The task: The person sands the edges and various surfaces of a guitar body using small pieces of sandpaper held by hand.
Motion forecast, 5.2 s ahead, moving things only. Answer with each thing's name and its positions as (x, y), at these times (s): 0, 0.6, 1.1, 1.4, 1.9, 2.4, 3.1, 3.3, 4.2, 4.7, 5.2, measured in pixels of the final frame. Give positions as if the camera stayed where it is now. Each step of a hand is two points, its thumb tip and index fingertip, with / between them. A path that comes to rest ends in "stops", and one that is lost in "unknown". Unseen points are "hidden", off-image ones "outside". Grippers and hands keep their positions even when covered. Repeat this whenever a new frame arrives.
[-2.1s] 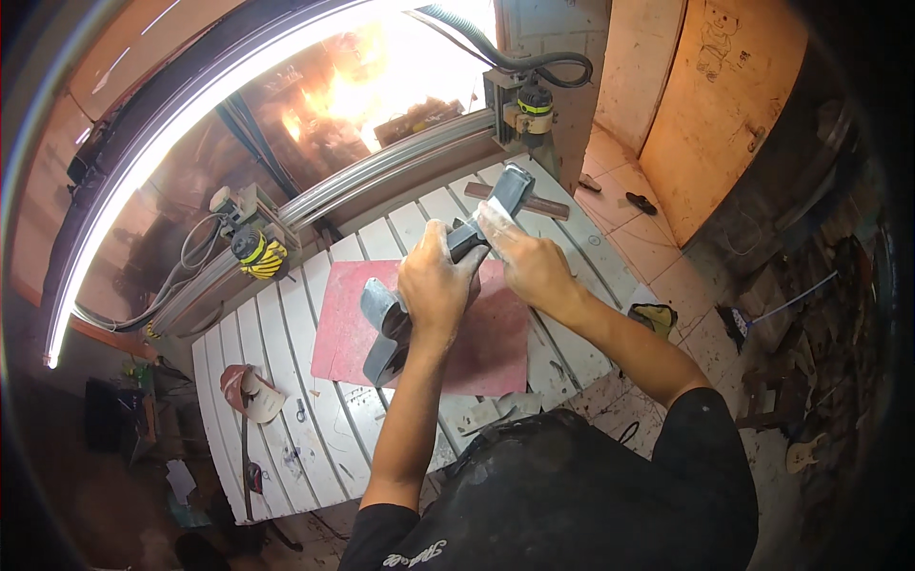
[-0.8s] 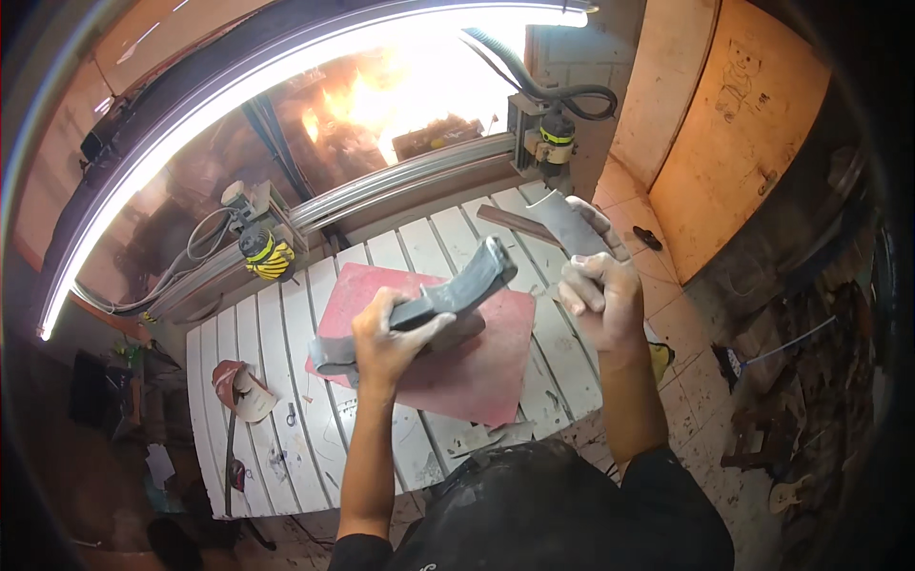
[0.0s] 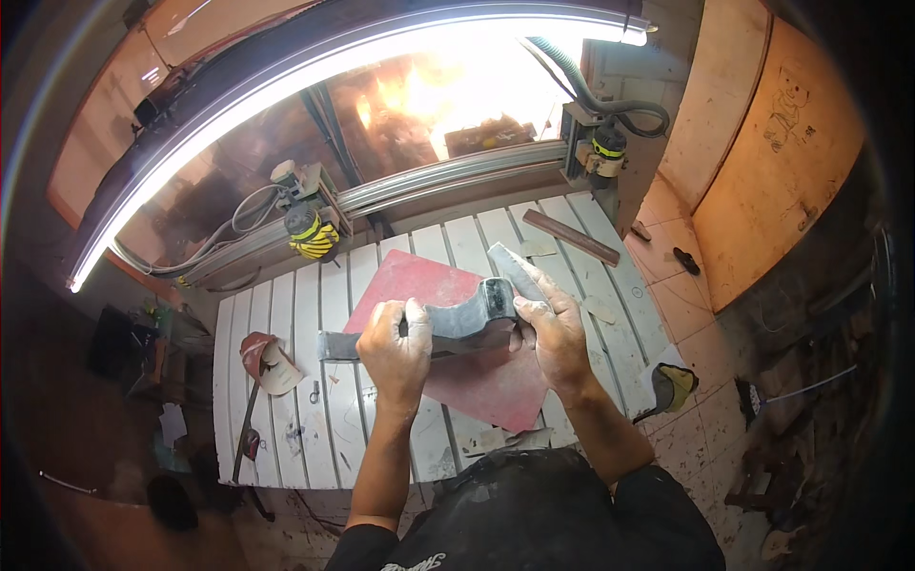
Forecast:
black guitar body: (433, 328) (389, 336) (399, 333) (399, 338) (412, 342) (413, 346) (424, 342) (426, 342) (413, 341) stops
small piece of grey-white sandpaper: (512, 268) (472, 273) (492, 299) (494, 302) (510, 297) (508, 307) (523, 338) (517, 353) (517, 344) (501, 329) (510, 305)
left hand: (418, 308)/(412, 310) (472, 331)/(436, 277) (495, 341)/(477, 304) (510, 337)/(489, 306) (530, 341)/(505, 312) (527, 351)/(508, 324) (540, 360)/(532, 326) (540, 360)/(530, 325) (527, 364)/(507, 331) (524, 371)/(510, 339) (520, 365)/(505, 330)
right hand: (521, 299)/(505, 254) (493, 298)/(467, 274) (509, 355)/(489, 304) (523, 352)/(490, 312) (543, 348)/(500, 310) (544, 352)/(498, 322) (550, 355)/(514, 349) (548, 367)/(517, 368) (544, 370)/(510, 352) (526, 382)/(492, 361) (540, 353)/(504, 331)

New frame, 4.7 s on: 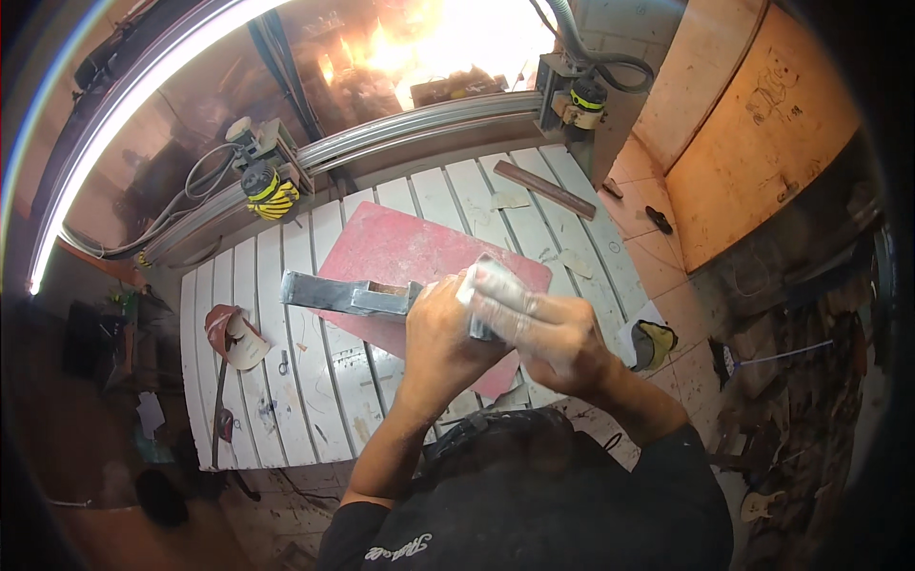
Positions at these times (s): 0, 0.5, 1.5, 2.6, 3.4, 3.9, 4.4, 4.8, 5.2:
black guitar body: (385, 301) (386, 299) (376, 297) (379, 295) (375, 290) (378, 290) (379, 296) (381, 297) (393, 318)
small piece of grey-white sandpaper: (482, 283) (492, 255) (494, 241) (470, 285) (454, 283) (544, 272) (503, 293) (500, 301) (494, 328)
left hand: (507, 329)/(491, 293) (502, 322)/(484, 284) (495, 318)/(473, 287) (496, 314)/(479, 283) (480, 307)/(465, 284) (384, 251)/(357, 231) (336, 270)/(377, 254) (462, 347)/(440, 313) (513, 391)/(441, 303)
right hand: (512, 342)/(474, 319) (526, 308)/(487, 284) (506, 305)/(482, 271) (508, 305)/(474, 282) (500, 295)/(470, 272) (559, 316)/(541, 274) (529, 331)/(502, 290) (535, 343)/(505, 308) (543, 363)/(493, 348)

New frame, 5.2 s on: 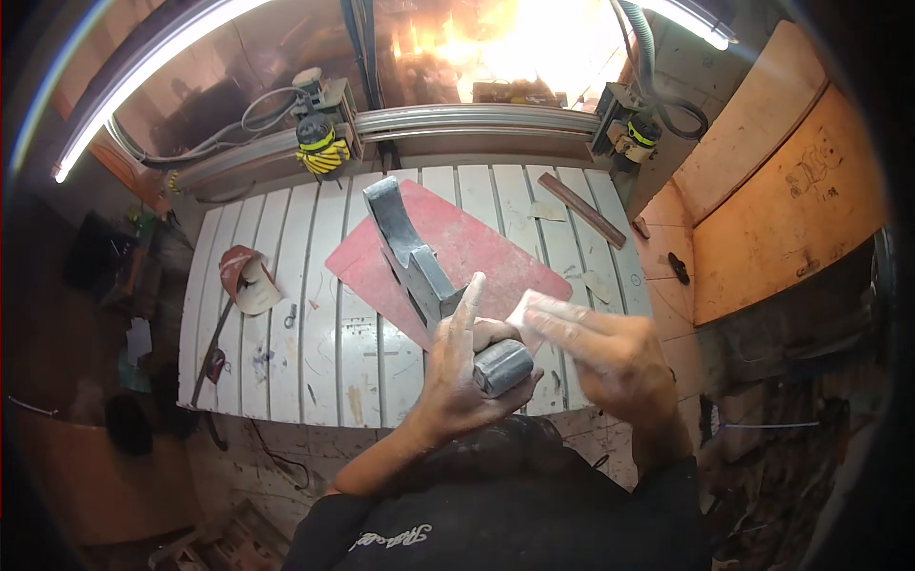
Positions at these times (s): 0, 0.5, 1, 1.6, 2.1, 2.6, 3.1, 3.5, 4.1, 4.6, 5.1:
black guitar body: (429, 285) (433, 295) (441, 301) (478, 304) (448, 272) (475, 286) (483, 287) (488, 289) (491, 291) (497, 294) (506, 294)
small piece of grey-white sandpaper: (529, 313) (527, 373) (524, 431) (584, 388) (494, 342) (473, 391) (485, 402) (439, 389) (443, 392) (455, 393) (428, 368)
left hand: (525, 383)/(480, 280) (542, 396)/(475, 296) (555, 413)/(487, 304) (571, 424)/(531, 313) (476, 396)/(470, 352) (487, 421)/(491, 379) (482, 423)/(491, 379) (478, 423)/(486, 379) (481, 424)/(491, 380) (472, 417)/(482, 380) (467, 397)/(470, 372)
right hand: (566, 357)/(526, 329) (579, 375)/(533, 352) (588, 420)/(534, 405) (607, 411)/(579, 380) (560, 369)/(516, 348) (538, 409)/(471, 395) (538, 421)/(476, 406) (524, 422)/(460, 401) (524, 424)/(462, 403) (513, 423)/(457, 397) (509, 416)/(447, 390)

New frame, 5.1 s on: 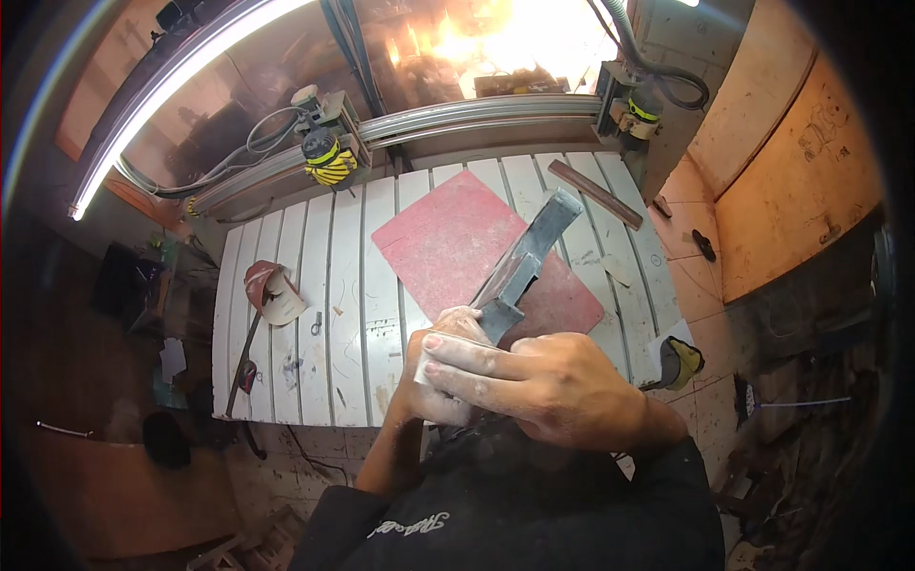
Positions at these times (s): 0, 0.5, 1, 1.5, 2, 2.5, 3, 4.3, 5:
black guitar body: (509, 285) (484, 284) (492, 283) (479, 280) (473, 279) (471, 276) (509, 273) (504, 282) (489, 270)
small piece of grey-white sandpaper: (430, 363) (478, 372) (418, 341) (483, 334) (542, 328) (507, 335) (465, 321) (558, 226) (521, 254)
left hand: (478, 390)/(479, 365) (443, 378)/(432, 341) (445, 372)/(412, 296) (431, 367)/(412, 341) (428, 365)/(364, 333) (435, 373)/(396, 358) (491, 375)/(425, 352) (466, 352)/(448, 345) (437, 327)/(409, 322)
right hand: (515, 406)/(447, 383) (534, 399)/(480, 377) (475, 376)/(424, 337) (537, 375)/(490, 334) (572, 364)/(542, 324) (551, 370)/(512, 326) (507, 381)/(456, 331) (573, 271)/(545, 233) (563, 279)/(531, 241)

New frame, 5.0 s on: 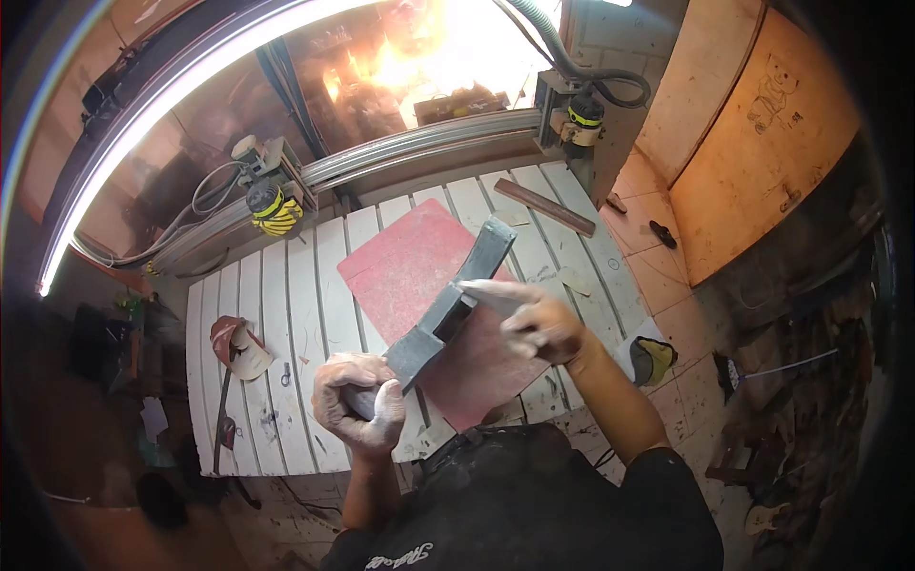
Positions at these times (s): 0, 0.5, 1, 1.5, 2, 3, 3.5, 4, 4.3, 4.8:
black guitar body: (440, 317) (429, 317) (440, 325) (453, 321) (469, 333) (425, 345) (405, 357) (433, 311) (443, 315) (434, 319)
small piece of grey-white sandpaper: (475, 290) (465, 280) (443, 294) (487, 265) (575, 263) hidden hidden (540, 286) (543, 310) (522, 335)
left hand: (397, 379)/(369, 378) (379, 368)/(342, 369) (411, 369)/(377, 367) (426, 379)/(393, 377) (475, 393)/(433, 362) (383, 379)/(360, 355) (340, 365)/(316, 353) (352, 349)/(358, 338) (366, 343)/(375, 339) (365, 396)/(361, 392)
right hand: (520, 309)/(484, 275) (497, 316)/(465, 268) (482, 335)/(441, 297) (508, 305)/(470, 271) (568, 297)/(565, 256) (529, 302)/(512, 305) (491, 305)/(476, 313) (511, 299)/(534, 281) (521, 319)/(543, 300) (528, 349)/(526, 341)

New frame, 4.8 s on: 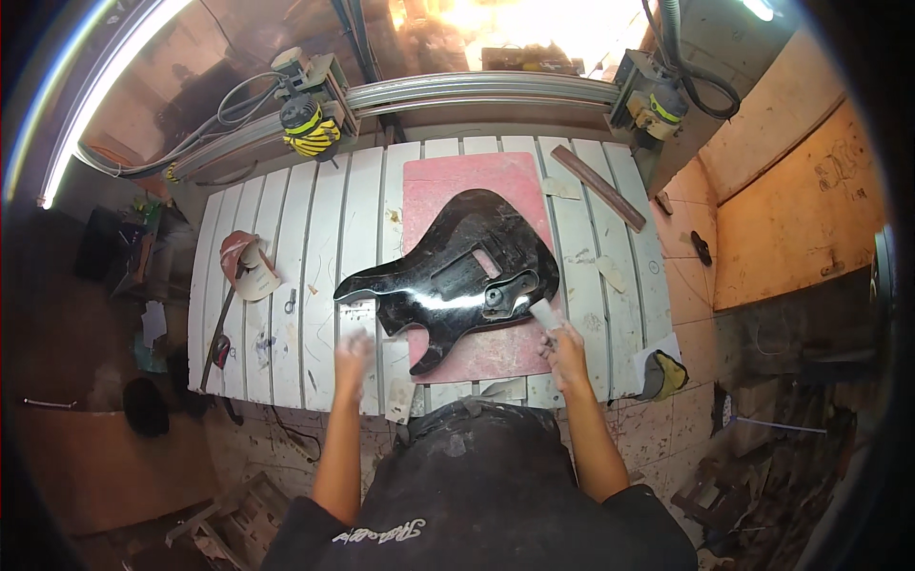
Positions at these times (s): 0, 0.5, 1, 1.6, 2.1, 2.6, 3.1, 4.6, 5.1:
black guitar body: (460, 276) (460, 276) (460, 276) (460, 276) (460, 276) (460, 276) (465, 273) (455, 283) (571, 370)
small piece of grey-white sandpaper: (545, 314) (461, 344) (438, 341) (435, 359) (448, 367) (456, 380) (575, 254) (528, 388) (630, 463)
small pale sanding block: (399, 400) (377, 382) (430, 388) (441, 391) (448, 396) (453, 397) (571, 257) (545, 414) (660, 501)
dusty pink mat: (478, 260) (478, 260) (478, 260) (478, 260) (478, 260) (478, 260) (478, 260) (492, 258) (607, 339)
left hand: (369, 338)/(365, 333) (399, 387)/(370, 372) (449, 367)/(428, 345) (431, 360)/(418, 350) (426, 360)/(419, 361) (437, 373)/(423, 354) (427, 313)/(386, 301) (415, 247)/(409, 218) (600, 426)/(601, 407)
right hand: (548, 330)/(547, 321) (483, 343)/(479, 339) (444, 343)/(449, 339) (448, 358)/(442, 340) (451, 355)/(437, 351) (463, 355)/(440, 361) (560, 252)/(568, 250) (513, 385)/(531, 373) (630, 466)/(633, 449)

